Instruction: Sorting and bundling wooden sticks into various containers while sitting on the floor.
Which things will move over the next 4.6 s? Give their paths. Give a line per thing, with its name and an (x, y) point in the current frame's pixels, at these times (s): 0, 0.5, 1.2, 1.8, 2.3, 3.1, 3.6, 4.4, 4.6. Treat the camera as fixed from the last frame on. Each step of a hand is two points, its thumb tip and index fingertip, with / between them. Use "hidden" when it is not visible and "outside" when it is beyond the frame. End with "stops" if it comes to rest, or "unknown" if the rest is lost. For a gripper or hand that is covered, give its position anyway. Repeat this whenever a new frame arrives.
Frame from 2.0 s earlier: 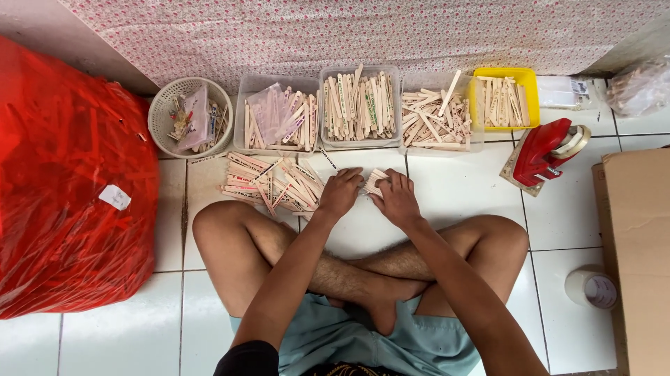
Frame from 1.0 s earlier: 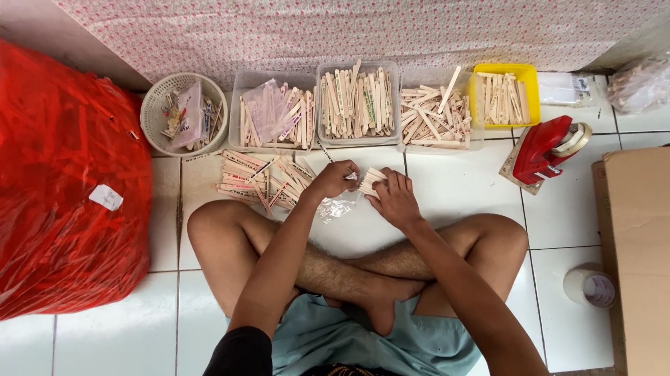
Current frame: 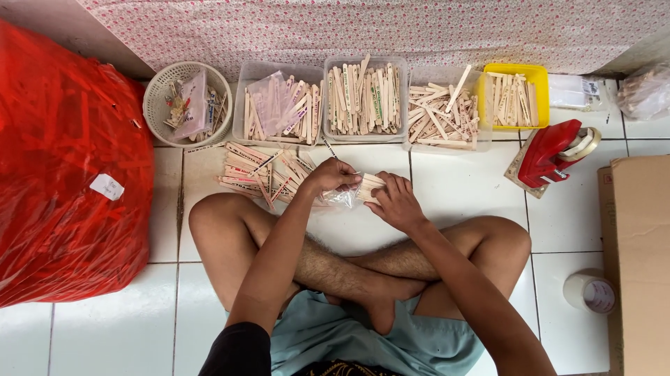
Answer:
thick bundle of wooden sticks: (373, 188) (372, 193) (370, 195) (369, 188) (370, 192) (369, 191) (362, 189) (358, 184) (358, 183)
small clear plastic bag: (339, 195) (338, 201) (346, 199) (349, 190) (358, 192) (362, 192) (362, 189) (362, 184) (360, 184)
left hand: (360, 181)/(358, 180) (361, 181)/(359, 180) (374, 189)/(375, 168) (354, 200)/(359, 172) (359, 204)/(364, 176) (361, 203)/(369, 175) (361, 202)/(365, 175) (361, 198)/(361, 170) (362, 198)/(362, 169)
right hand: (367, 202)/(375, 192) (366, 206)/(374, 196) (365, 205)/(376, 197) (365, 203)/(371, 177) (375, 205)/(372, 183) (378, 207)/(376, 182) (377, 203)/(374, 174) (381, 196)/(381, 177) (375, 195)/(378, 176)

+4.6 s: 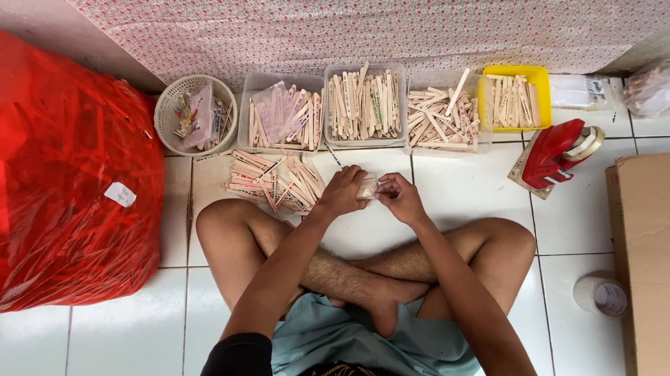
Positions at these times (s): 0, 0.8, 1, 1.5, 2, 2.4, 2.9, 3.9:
left hand: (365, 201)/(365, 174) (366, 196)/(369, 170) (360, 191)/(368, 171) (360, 193)/(368, 170) (376, 204)/(368, 170) (377, 204)/(368, 171) (378, 207)/(372, 173) (274, 165)/(274, 161)
right hand: (377, 199)/(380, 180) (380, 192)/(384, 189) (380, 190)/(384, 187) (385, 186)/(393, 179) (394, 178)/(392, 179) (391, 176)/(391, 172) (394, 168)/(393, 167) (307, 185)/(314, 185)

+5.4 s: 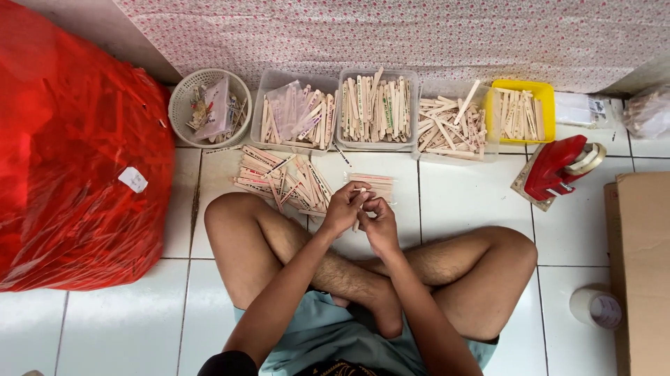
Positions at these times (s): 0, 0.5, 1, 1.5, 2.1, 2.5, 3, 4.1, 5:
small bunch of printed wooden sticks: (362, 207) (416, 186) (391, 183) (416, 192) (418, 188) (414, 190) (412, 193) (431, 191) (431, 191)
left hand: (366, 193)/(372, 187) (379, 209)/(375, 181) (387, 215)/(375, 181) stops
right hand: (359, 209)/(361, 206) (406, 192)/(412, 185) (383, 193)/(389, 185) (412, 191)/(415, 190) (419, 187)/(420, 186) (404, 201)/(405, 199) (403, 193)/(400, 188) (393, 192)/(389, 180) (400, 189)/(396, 182)

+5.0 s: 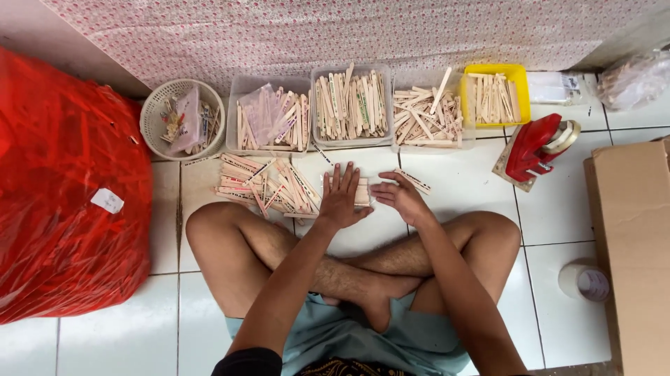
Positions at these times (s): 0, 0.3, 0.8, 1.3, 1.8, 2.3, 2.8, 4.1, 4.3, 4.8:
red-printed wooden stick: hidden hidden hidden hidden hidden hidden hidden (414, 129) (422, 129) (400, 185)
right hand: (384, 185)/(380, 178) (379, 192)/(376, 187) (379, 188)/(377, 179) (439, 127)/(446, 122) (452, 119)/(454, 115) (415, 138)/(410, 129) (417, 130)/(421, 124) (406, 128)/(408, 123) (411, 129)/(417, 122) (407, 190)/(405, 183)

